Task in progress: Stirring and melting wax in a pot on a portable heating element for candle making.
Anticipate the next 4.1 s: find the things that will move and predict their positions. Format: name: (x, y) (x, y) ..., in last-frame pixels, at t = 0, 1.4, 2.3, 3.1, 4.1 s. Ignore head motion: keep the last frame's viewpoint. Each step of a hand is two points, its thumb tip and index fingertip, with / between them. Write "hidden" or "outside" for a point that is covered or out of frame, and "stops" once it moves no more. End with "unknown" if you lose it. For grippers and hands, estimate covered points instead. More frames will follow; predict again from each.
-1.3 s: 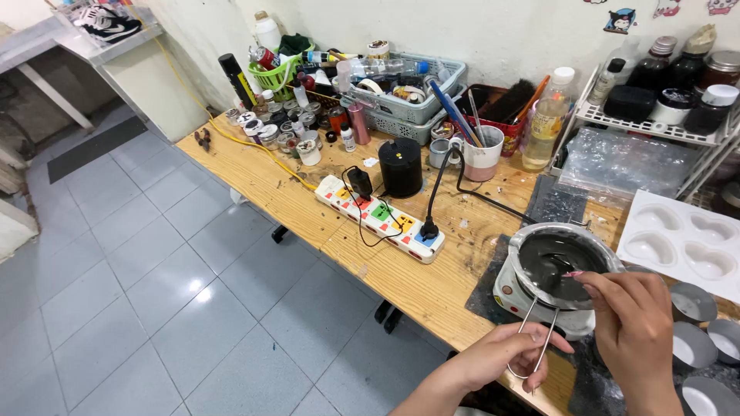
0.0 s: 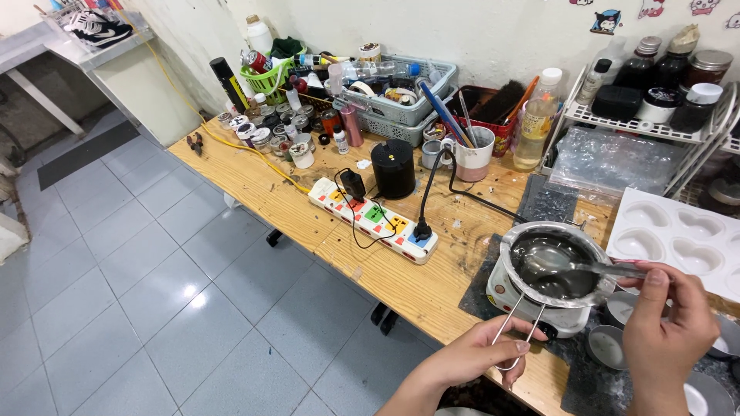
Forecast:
metal spoon: (584, 269) (578, 279) (585, 279) (601, 259) (598, 276)
right hand: (652, 274)/(642, 270) (648, 284)/(639, 285) (640, 272)/(623, 274) (660, 279)/(649, 280) (671, 285)/(653, 282)

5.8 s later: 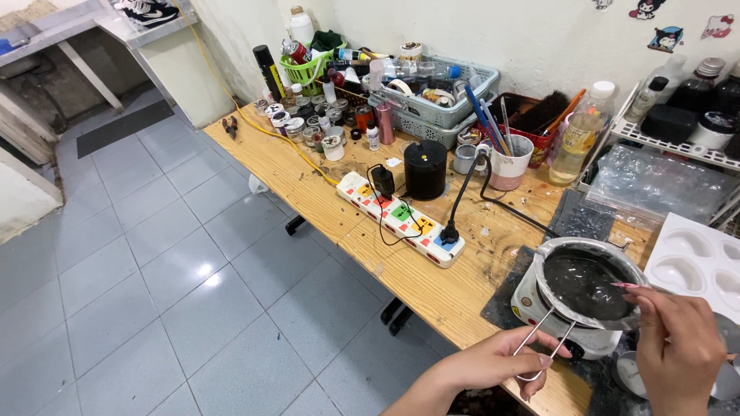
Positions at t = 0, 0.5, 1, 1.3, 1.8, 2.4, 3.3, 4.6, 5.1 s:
metal spoon: (609, 284) (633, 296) (625, 299) (635, 287) (639, 296) (635, 304) (618, 301) (623, 307) (621, 306)
left hand: (547, 362)/(564, 359) (550, 360)/(566, 359) (548, 358)/(564, 358) (547, 360)/(562, 358) (528, 343)/(546, 341) (500, 316)/(524, 322) (502, 318)/(527, 323) (499, 318)/(524, 321) (493, 314)/(518, 315)
right hand: (642, 299)/(640, 298) (677, 313)/(666, 312) (676, 310)/(664, 312) (663, 300)/(657, 294) (677, 300)/(671, 302) (671, 317)/(666, 312) (653, 309)/(642, 305) (677, 309)/(662, 308) (674, 312)/(656, 308)

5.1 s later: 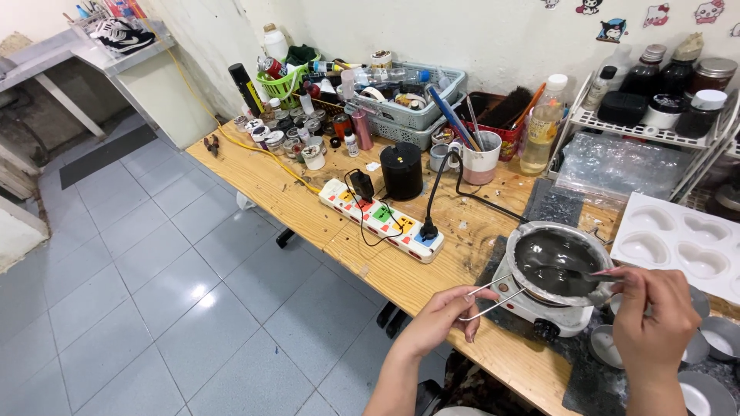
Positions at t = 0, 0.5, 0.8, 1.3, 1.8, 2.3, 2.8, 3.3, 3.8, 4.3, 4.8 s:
metal melting pot with wire handle: (560, 263) (560, 265) (562, 268) (560, 268) (563, 264) (567, 266) (564, 269) (567, 272) (575, 275) stops
metal spoon: (587, 276) (584, 277) (587, 270) (565, 279) (600, 289) (614, 282) (637, 263) (626, 287) (644, 272) (640, 287) (622, 297)
small round metal cup: hidden hidden hidden hidden hidden hidden (660, 313) (660, 313) (660, 313) (660, 313) (639, 316)
left hand: (472, 297)/(496, 296) (467, 290)/(487, 291) (465, 283)/(485, 289) (460, 274)/(476, 279) (476, 297)/(489, 295) (557, 372)/(565, 352) (606, 363)/(617, 377) (631, 373)/(639, 388) (635, 379)/(643, 393) (607, 366)/(620, 378) (596, 360)/(609, 373)
right hand: (632, 276)/(618, 275) (613, 274)/(606, 277) (615, 276)/(613, 276) (577, 288)/(582, 281) (618, 296)/(622, 288) (646, 275)/(626, 270) (668, 279)/(660, 264) (655, 280)/(637, 279) (724, 275)/(698, 270) (661, 299)/(654, 274) (661, 321)/(674, 320)

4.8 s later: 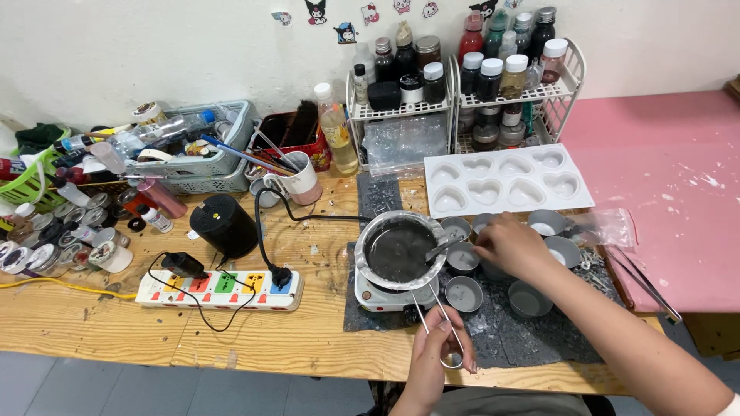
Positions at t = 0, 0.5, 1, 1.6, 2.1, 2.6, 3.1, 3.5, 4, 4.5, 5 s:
metal spoon: (443, 247) (443, 247) (443, 247) (443, 247) (433, 251) (425, 232) (427, 247) (428, 243) (431, 243) (435, 240) (422, 246)
small round metal cup: (462, 257) (479, 223) (402, 249) (405, 249) (405, 249) (397, 258) (413, 258) (416, 246) (420, 242) (426, 248) (405, 246)
left hand: (445, 321)/(457, 326) (442, 320)/(456, 328) (436, 322)/(452, 326) (423, 322)/(445, 330) (394, 329)/(401, 321) (367, 314)/(355, 292) (365, 310)/(355, 290) (365, 309)/(353, 292) (366, 310)/(355, 291) stops
right hand: (476, 253)/(483, 247) (491, 219)/(500, 220) (410, 235)/(418, 232) (458, 240)/(467, 222) (440, 250)/(438, 245) (453, 235)/(444, 224) (451, 253)/(442, 243) (449, 246)/(440, 236) (454, 246)/(442, 236) (462, 246)/(451, 236) (451, 249)/(437, 239)

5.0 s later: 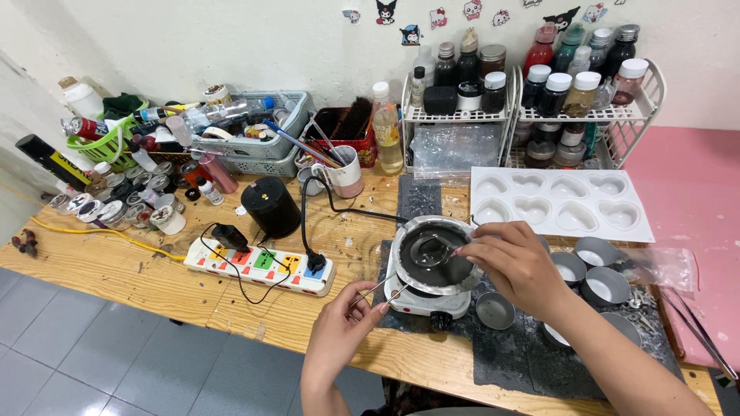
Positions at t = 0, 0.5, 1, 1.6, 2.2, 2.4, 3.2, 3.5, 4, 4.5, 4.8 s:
metal spoon: (447, 255) (459, 259) (445, 258) (448, 250) (461, 246) (457, 247) (453, 263) (448, 257) (453, 257) (447, 251) (445, 251)
small round metal cup: (430, 252) (449, 258) (432, 261) (432, 252) (447, 256) (435, 253) (444, 266) (435, 255) (437, 266) (435, 258) (434, 258)

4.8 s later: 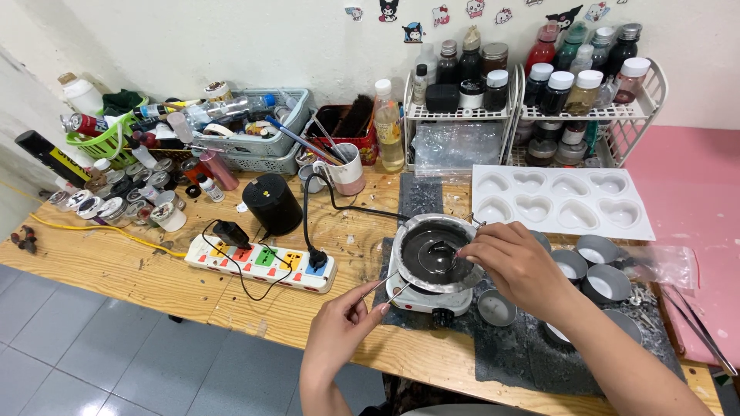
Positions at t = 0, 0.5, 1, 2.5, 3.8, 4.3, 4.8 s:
metal spoon: (449, 250) (442, 259) (455, 256) (440, 265) (463, 279) (462, 279) (442, 266)
small round metal cup: (437, 257) (432, 259) (440, 259) (435, 263) (444, 272) (436, 271) (431, 268)
right hand: (477, 265)/(463, 252) (456, 254)/(449, 245) (472, 260)/(469, 254) (455, 269)/(447, 258) (491, 298)/(484, 288) (493, 297)/(487, 286) (460, 286)/(449, 272)

